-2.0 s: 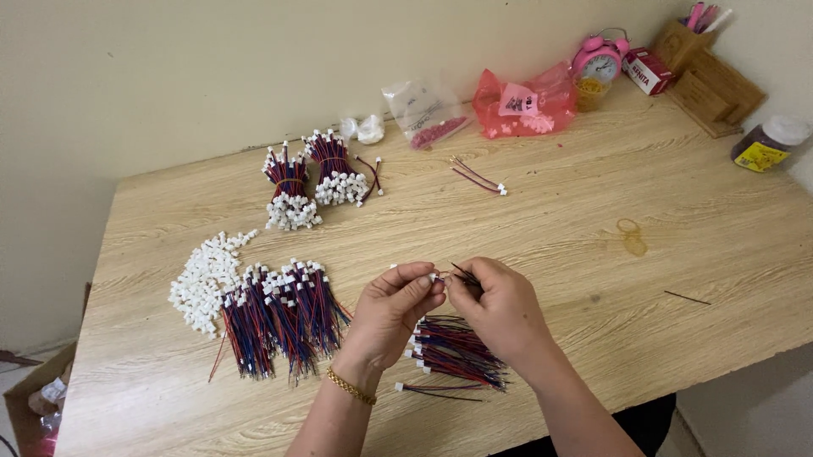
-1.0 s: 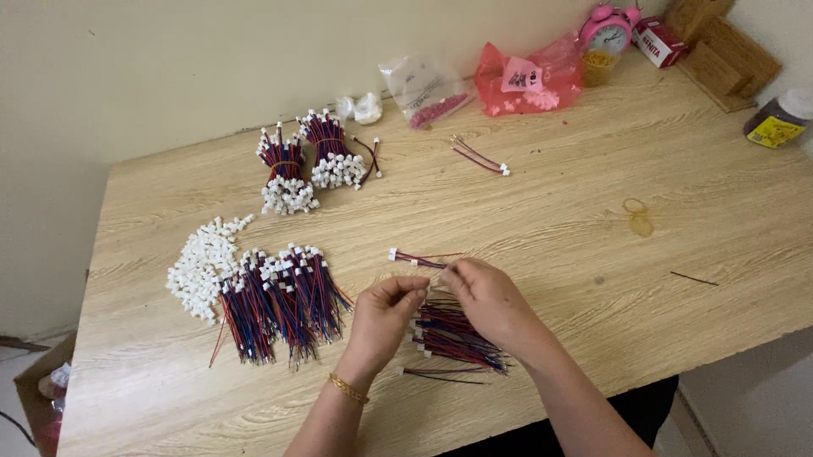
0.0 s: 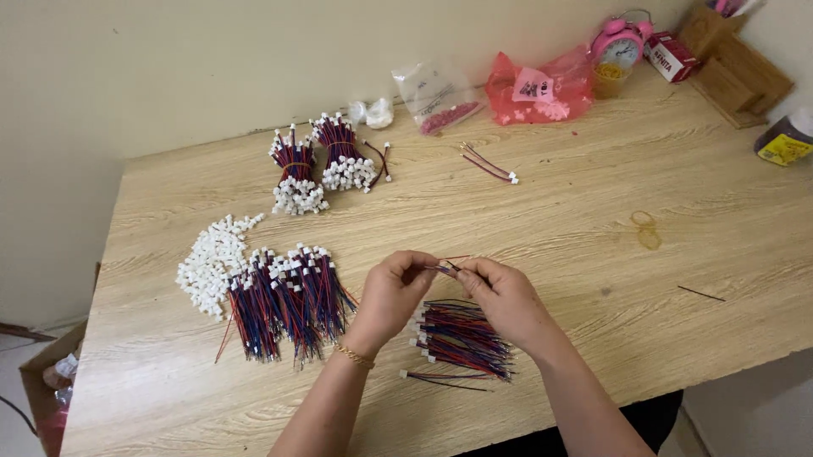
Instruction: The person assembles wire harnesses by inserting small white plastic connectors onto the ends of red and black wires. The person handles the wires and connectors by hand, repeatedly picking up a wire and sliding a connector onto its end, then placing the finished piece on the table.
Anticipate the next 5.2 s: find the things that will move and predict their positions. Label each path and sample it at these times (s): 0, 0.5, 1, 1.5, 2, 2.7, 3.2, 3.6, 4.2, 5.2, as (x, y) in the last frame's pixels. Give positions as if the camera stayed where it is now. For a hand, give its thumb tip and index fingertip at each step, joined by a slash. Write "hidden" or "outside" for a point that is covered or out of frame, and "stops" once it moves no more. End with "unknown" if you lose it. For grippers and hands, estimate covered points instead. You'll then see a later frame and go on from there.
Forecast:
small bunch of loose dark wires: (457, 268) (474, 268) (470, 270) (467, 271) (461, 268) (469, 256) (453, 263) (464, 272) stops
left hand: (431, 275)/(437, 265) (442, 274)/(443, 269) (431, 272)/(435, 256) (432, 274)/(435, 258) (437, 276)/(439, 262) (406, 269)/(401, 254) (415, 266)/(414, 256) (439, 272)/(440, 263) (425, 268)/(429, 254) (426, 265)/(438, 265)
right hand: (460, 269)/(451, 273) (458, 274)/(455, 272) (456, 270)/(451, 271) (448, 272)/(453, 271) (447, 270)/(451, 271) (470, 262)/(467, 268) (459, 272)/(451, 268) (450, 276)/(447, 271) (451, 275)/(453, 271) (451, 276)/(455, 275)

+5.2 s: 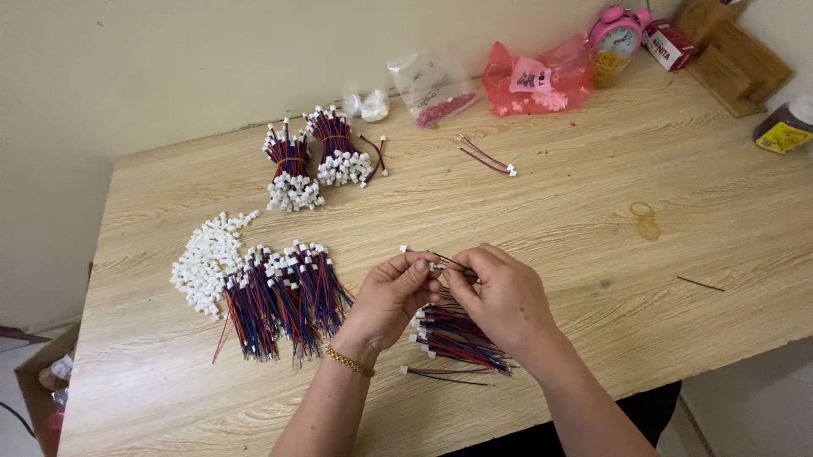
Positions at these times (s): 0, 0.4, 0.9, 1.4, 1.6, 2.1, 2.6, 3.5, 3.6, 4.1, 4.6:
wire harness with white connector: (445, 269) (448, 270) (446, 270) (450, 288) (450, 288) hidden hidden hidden hidden hidden hidden
wire harness with white connector: (419, 253) (419, 253) (419, 253) (419, 253) (434, 258) (435, 254) (452, 262) (455, 261) (454, 264) (459, 263) (471, 274)
small pile of wires with connectors: (459, 335) (459, 335) (459, 335) (459, 335) (459, 335) (459, 335) (459, 335) (459, 335) (459, 335) (459, 335) (466, 319)
left hand: (424, 260)/(437, 260) (432, 262)/(442, 261) (436, 266)/(444, 266) (390, 252)/(390, 237) (406, 259)/(407, 245) (414, 257)/(413, 242) (429, 258)/(434, 249) (433, 260)/(439, 251) (434, 260)/(439, 252) (438, 262)/(443, 257) (424, 282)/(425, 267)
right hand: (450, 272)/(454, 270) (450, 273)/(455, 272) (447, 271)/(452, 273) (465, 280)/(462, 284) (456, 268)/(455, 269) (451, 264)/(448, 259) (459, 263)/(460, 261) (459, 263)/(461, 265) (455, 265)/(460, 267) (462, 267)/(463, 260) (463, 396)/(456, 292)

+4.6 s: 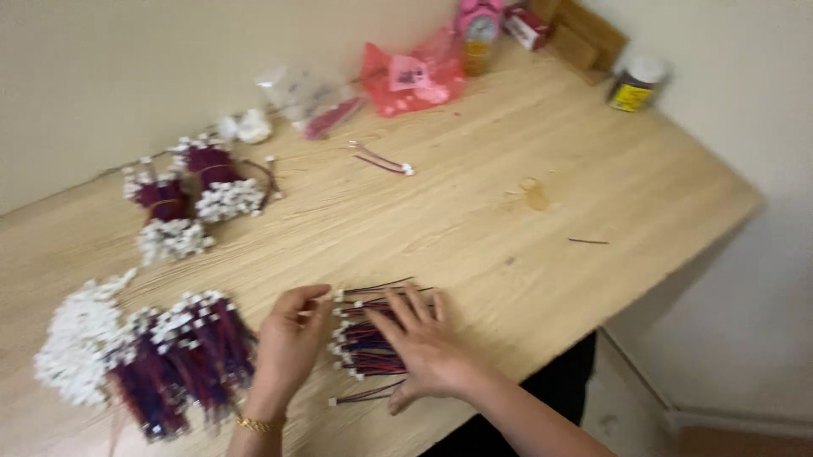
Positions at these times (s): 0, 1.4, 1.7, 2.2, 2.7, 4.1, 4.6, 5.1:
small pile of wires with connectors: (379, 335) (331, 291) (337, 288) (332, 302) (322, 297) (349, 252) stops
large pile of wires with connectors: (182, 362) (182, 362) (182, 362) (182, 362) (182, 362) (180, 360) (211, 336) (264, 336)
left hand: (329, 308)/(328, 292) (312, 388)/(312, 372) (336, 371)/(330, 345) (356, 333)/(347, 307) (307, 316)/(305, 282) (168, 395)/(90, 407) (236, 378)/(198, 372) (298, 391)/(264, 376)
right hand: (390, 413)/(365, 309) (508, 271)/(514, 258) (375, 302)/(380, 256) (380, 329)/(380, 278) (361, 349)/(340, 305) (236, 377)/(225, 339) (256, 382)/(241, 357) (313, 375)/(291, 350)

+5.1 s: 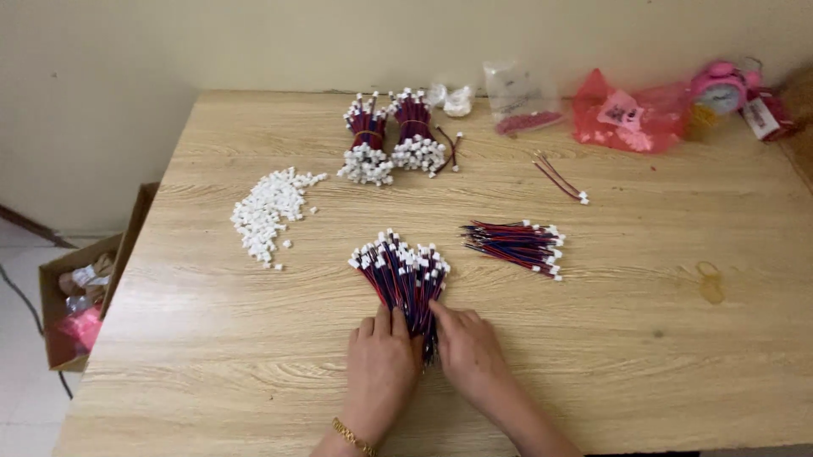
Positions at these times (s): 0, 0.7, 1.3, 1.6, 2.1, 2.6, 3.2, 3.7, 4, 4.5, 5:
small pile of wires with connectors: (516, 246) (516, 246) (468, 215) (470, 197) (463, 192) stops
large pile of wires with connectors: (404, 278) (447, 294) (501, 282) (501, 249) (485, 238) stops
pile of white plastic connectors: (269, 211) (269, 211) (269, 211) (269, 211) (271, 208) (264, 208) (314, 256) (365, 266) (359, 270) (372, 263) (372, 263)
left hand: (419, 339)/(398, 310) (450, 346)/(433, 285) (486, 289)/(500, 263) (486, 259)/(495, 223) (243, 183)/(240, 171) (254, 187)/(258, 170) (314, 223)/(317, 198) (352, 243)/(355, 218) (369, 303)/(339, 249) (426, 301)/(425, 276) (418, 286)/(421, 283)
right hand: (440, 333)/(430, 301) (542, 288)/(551, 259) (491, 225)/(488, 209) (519, 229)/(513, 209) (409, 297)/(403, 270) (262, 178)/(275, 160) (306, 206)/(309, 195) (379, 227)/(370, 220) (373, 241)/(367, 229) (502, 268)/(501, 259) (509, 281)/(512, 274)

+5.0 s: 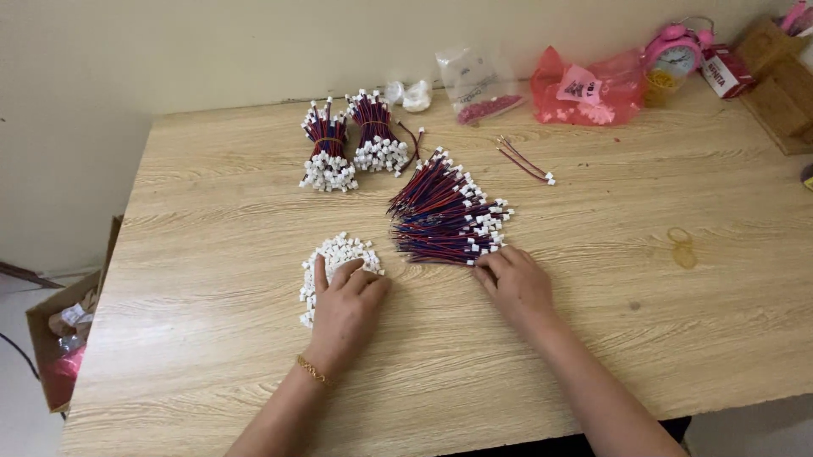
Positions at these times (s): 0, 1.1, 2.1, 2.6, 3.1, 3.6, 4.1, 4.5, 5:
wire harness with white connector: (442, 261) (482, 299) (455, 305) (453, 309) (461, 305) (459, 305) (457, 307) stops
left hand: (386, 291)/(389, 287) (438, 309)/(441, 320) (440, 310)/(442, 312) (435, 316)/(437, 318) (388, 283)/(388, 267) (381, 273)/(381, 271) (425, 301)/(431, 290) (424, 303)/(433, 295) (427, 306)/(435, 297)
right hand: (477, 273)/(480, 265) (525, 293)/(521, 276) (463, 307)/(467, 316) (457, 310)/(451, 306) (453, 308)/(454, 315) (454, 310)/(454, 310) (454, 312)/(457, 314) stops

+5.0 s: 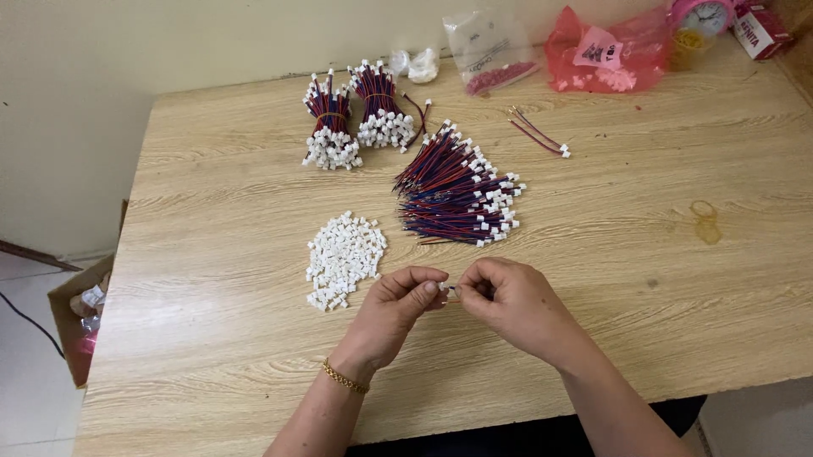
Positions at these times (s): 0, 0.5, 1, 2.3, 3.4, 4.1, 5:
wire harness with white connector: (462, 289) (464, 290) (464, 286) (454, 292) (474, 318) stops
small white plastic connector: (443, 287) (447, 289) (440, 284) (439, 288) hidden (430, 317) (430, 317)
wire harness with white connector: hidden hidden hidden hidden (458, 239) (490, 281) (460, 284)
right hand: (459, 294)/(466, 297) (458, 295)/(465, 299) (453, 285)/(448, 283) (450, 292)/(455, 293) (493, 259)/(497, 263) (540, 293)/(540, 287) (474, 283)/(468, 284)

